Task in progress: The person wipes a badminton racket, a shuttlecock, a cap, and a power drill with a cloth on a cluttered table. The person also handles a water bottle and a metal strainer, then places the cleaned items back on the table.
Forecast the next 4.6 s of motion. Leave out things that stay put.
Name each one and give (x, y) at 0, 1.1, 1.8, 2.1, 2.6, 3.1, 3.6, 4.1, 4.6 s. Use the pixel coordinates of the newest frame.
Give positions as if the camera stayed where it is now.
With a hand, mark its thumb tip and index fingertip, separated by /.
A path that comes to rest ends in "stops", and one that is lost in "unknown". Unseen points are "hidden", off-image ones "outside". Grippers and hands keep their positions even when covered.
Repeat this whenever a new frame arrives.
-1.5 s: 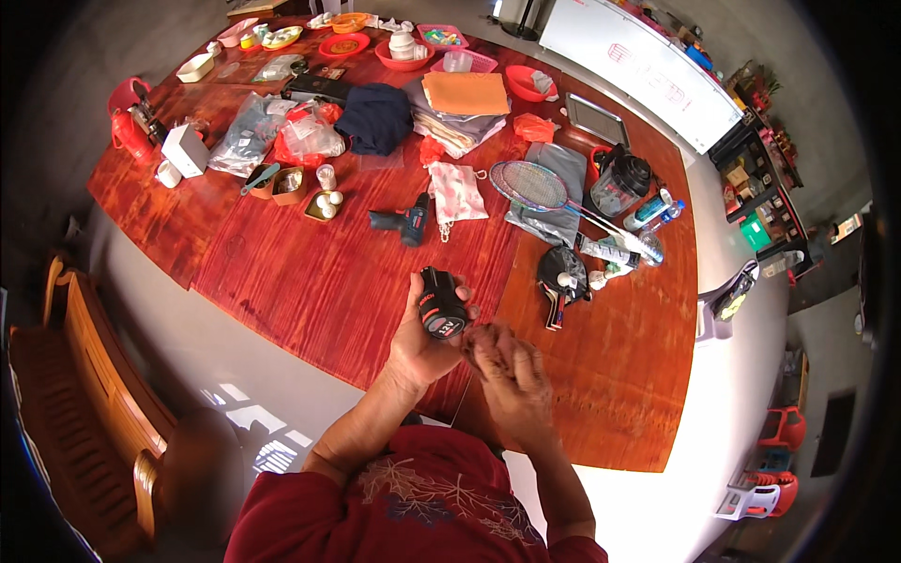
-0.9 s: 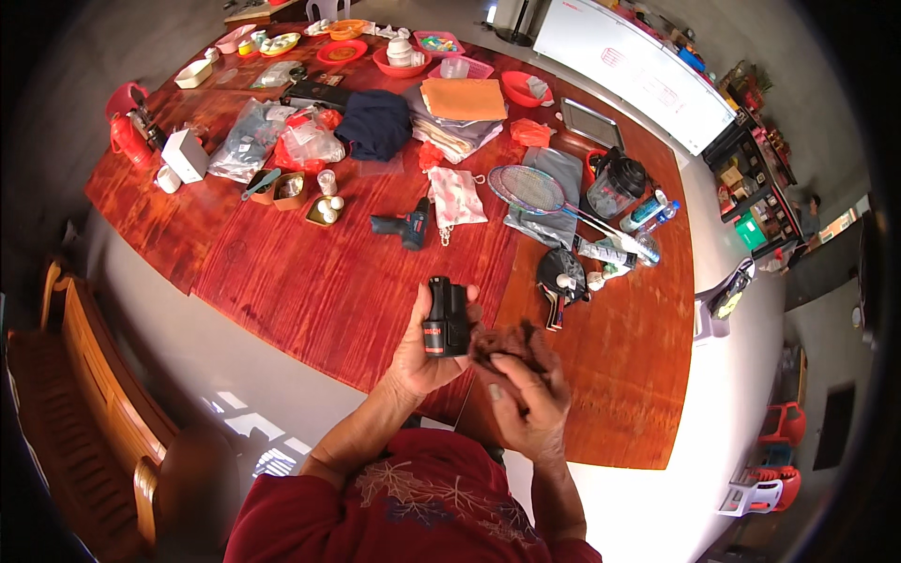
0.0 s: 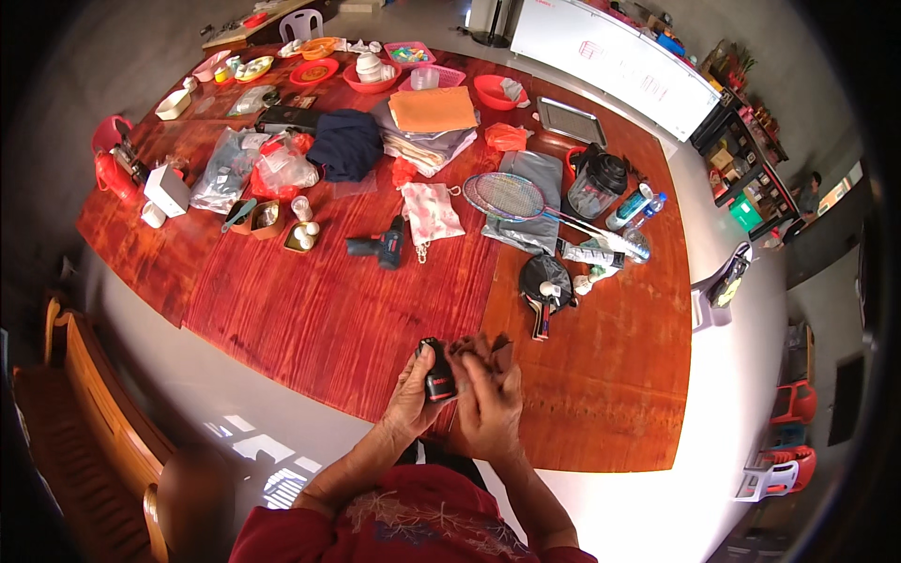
black drill battery pack: (436, 372) (478, 296) (502, 284) (507, 281) stops
brown wiping cloth: (479, 358) (506, 361) (525, 386) (523, 384) (495, 379) (466, 388) (456, 322) (422, 281) (439, 245)
dark blue cordless power drill: (387, 248) (387, 248) (387, 248) (387, 248) (387, 248) (390, 256) (388, 309) (400, 341) (412, 346)
left hand: (423, 345)/(446, 346) (479, 298)/(473, 297) (507, 297)/(497, 279) (513, 299)/(502, 274) (379, 258)/(366, 238) (368, 272)/(364, 251) (379, 326)/(368, 312) (393, 340)/(386, 316) (385, 356)/(382, 325)
right hand: (466, 384)/(465, 360) (495, 379)/(499, 362) (516, 398)/(522, 383) (516, 396)/(521, 381) (487, 393)/(491, 379) (461, 399)/(463, 392) (481, 326)/(479, 317) (408, 309)/(405, 292) (435, 252)/(436, 241)

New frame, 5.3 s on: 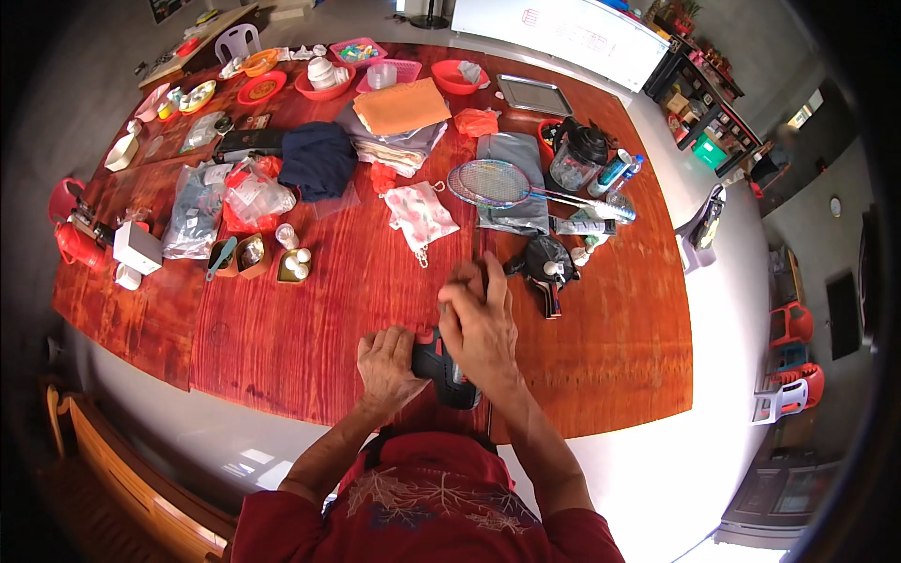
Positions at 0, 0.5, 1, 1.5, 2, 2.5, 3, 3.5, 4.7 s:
brown wiping cloth: (469, 280) (455, 362) (478, 277) (452, 319) (465, 283) (440, 337) (462, 318) (481, 344) (517, 332)
dark blue cordless power drill: (448, 366) (449, 335) (442, 362) (403, 337) (410, 355) (408, 314) (418, 320) (415, 330) (468, 328)
left hand: (425, 362)/(414, 335) (429, 359)/(408, 346) (413, 361)/(428, 351) (437, 361)/(439, 326) (430, 388)/(442, 363) (381, 350)/(418, 314) (415, 349)/(442, 323) (412, 383)/(441, 355) (462, 364)/(466, 358)
right hand: (451, 308)/(451, 293) (443, 393)/(435, 376) (502, 283)/(491, 261) (420, 370)/(429, 326) (441, 327)/(446, 296) (429, 377)/(419, 346) (443, 381)/(436, 349) (473, 380)/(467, 350) (528, 308)/(534, 278)

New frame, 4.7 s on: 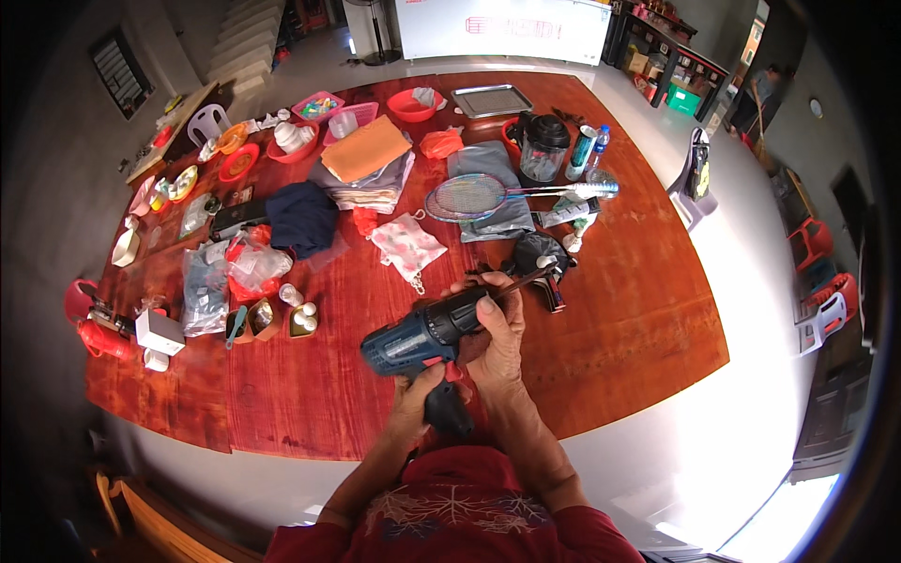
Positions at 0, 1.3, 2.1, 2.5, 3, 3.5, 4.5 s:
brown wiping cloth: (480, 332) (452, 352) (467, 344) (382, 378) (438, 330) (451, 372) (407, 367)
dark blue cordless power drill: (424, 338) (421, 340) (415, 359) (434, 414) (422, 361) (401, 332) (376, 335)
left hand: (442, 374)/(452, 368) (379, 363)/(438, 351) (429, 422)/(453, 398) (441, 438)/(460, 423) (436, 424)/(460, 408) (388, 367)/(426, 357) (377, 339)/(405, 342)
right hand: (483, 306)/(486, 277) (441, 385)/(446, 344) (483, 335)/(484, 317) (383, 370)/(373, 349) (444, 321)/(439, 313) (437, 406)/(426, 382) (420, 382)/(417, 365)

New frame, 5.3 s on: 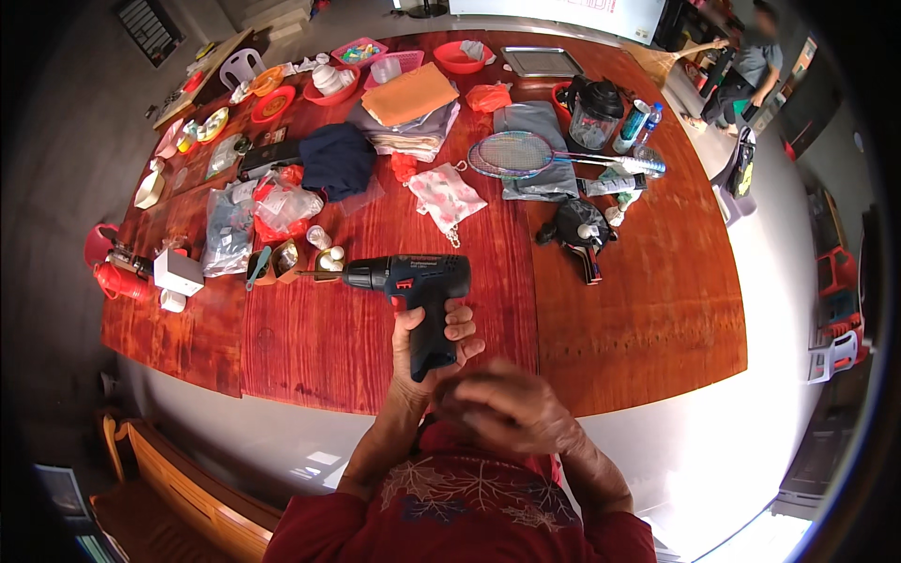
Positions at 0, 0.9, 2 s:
brown wiping cloth: (458, 400) (448, 299) (505, 327)
dark blue cordless power drill: (421, 281) (469, 339) (482, 307)
left hand: (417, 311)/(451, 309) (495, 397)/(509, 386) (494, 354)/(486, 330)
right hand: (470, 407)/(462, 385) (458, 273)/(452, 264) (520, 305)/(510, 291)

